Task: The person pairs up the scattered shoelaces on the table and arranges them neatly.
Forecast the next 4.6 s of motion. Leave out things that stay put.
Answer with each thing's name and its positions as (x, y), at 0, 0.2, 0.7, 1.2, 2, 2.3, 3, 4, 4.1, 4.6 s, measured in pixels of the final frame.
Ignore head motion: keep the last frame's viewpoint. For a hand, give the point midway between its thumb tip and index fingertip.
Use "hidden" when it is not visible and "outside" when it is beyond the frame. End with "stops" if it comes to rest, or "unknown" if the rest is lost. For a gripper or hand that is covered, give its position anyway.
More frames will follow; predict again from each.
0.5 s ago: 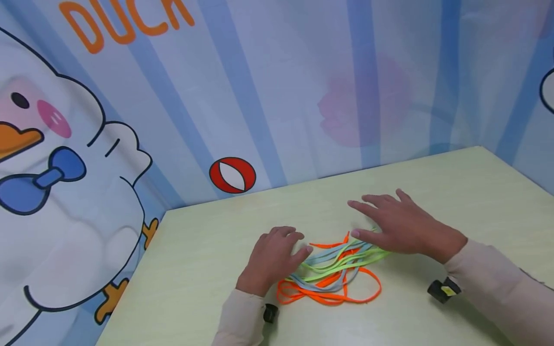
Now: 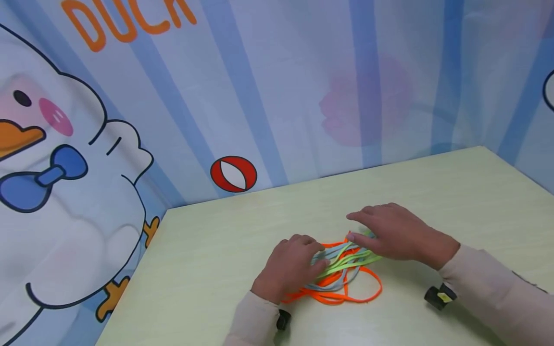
neon green shoelace: (336, 259) (336, 259) (336, 259) (340, 261) (341, 267) (342, 268) (341, 265) (329, 255) (326, 252) (312, 239)
left hand: (320, 250) (323, 252) (326, 255) (324, 256) (322, 261) (320, 261) (320, 260) (317, 261) (315, 258) (302, 244)
right hand: (343, 225) (343, 228) (346, 240) (351, 250) (355, 258) (358, 257) (357, 252) (348, 243) (348, 240) (352, 228)

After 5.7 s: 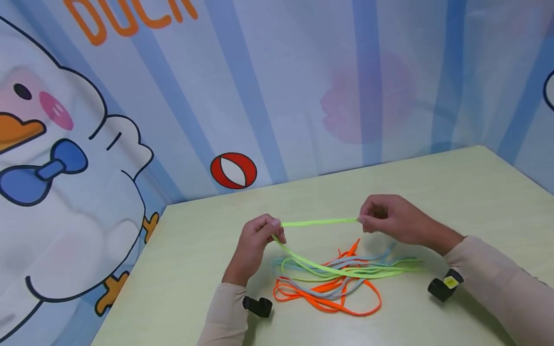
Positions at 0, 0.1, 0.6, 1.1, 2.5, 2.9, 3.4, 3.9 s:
neon green shoelace: (303, 223) (303, 223) (298, 220) (298, 216) (298, 211) (297, 209) (299, 208) (306, 199)
left hand: (280, 223) (277, 222) (268, 219) (265, 217) (254, 214) (252, 213) (253, 212) (258, 203)
right hand: (354, 218) (354, 218) (359, 211) (364, 205) (373, 196) (375, 194) (377, 191) (382, 185)

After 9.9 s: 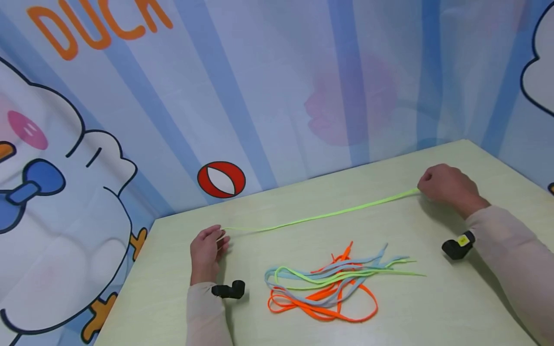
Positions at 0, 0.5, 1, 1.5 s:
left hand: (224, 223) (221, 224) (212, 222) (217, 219)
right hand: (416, 187) (418, 187) (412, 188) (402, 185)

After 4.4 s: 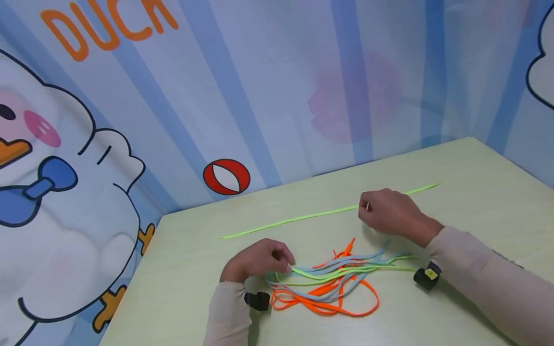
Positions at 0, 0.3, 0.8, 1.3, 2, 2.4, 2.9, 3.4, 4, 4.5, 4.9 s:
neon green shoelace: (289, 266) (290, 265) (291, 245) (286, 231) (284, 221) (282, 213) (284, 203) (276, 203) (272, 200) stops
left hand: (290, 260) (289, 257) (290, 240) (283, 225) (282, 217) (280, 212) (281, 206) (269, 202) (259, 197) stops
right hand: (356, 210) (355, 213) (350, 219) (340, 229) (328, 242) (325, 245) (328, 250) (331, 241) (336, 226) (334, 224) (334, 221)

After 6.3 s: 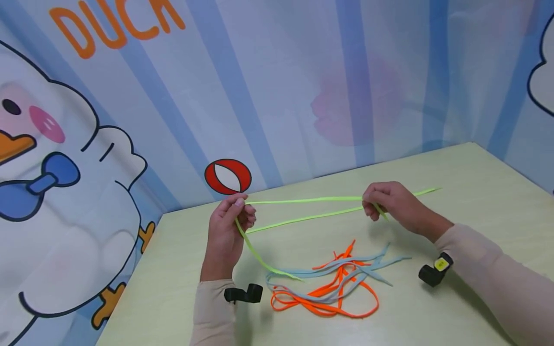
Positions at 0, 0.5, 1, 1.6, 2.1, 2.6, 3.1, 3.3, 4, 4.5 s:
neon green shoelace: (293, 201) (293, 200) (296, 201) (302, 199) (304, 199) (305, 199) (308, 198) (310, 197) stops
left hand: (248, 196) (242, 197) (244, 202) (242, 206) (242, 207) (240, 207) (237, 207) (235, 207) (231, 209) (229, 212)
right hand: (358, 200) (361, 198) (363, 196) (374, 187) (375, 187) (376, 185) (379, 184) (379, 183) (384, 180) (385, 180)

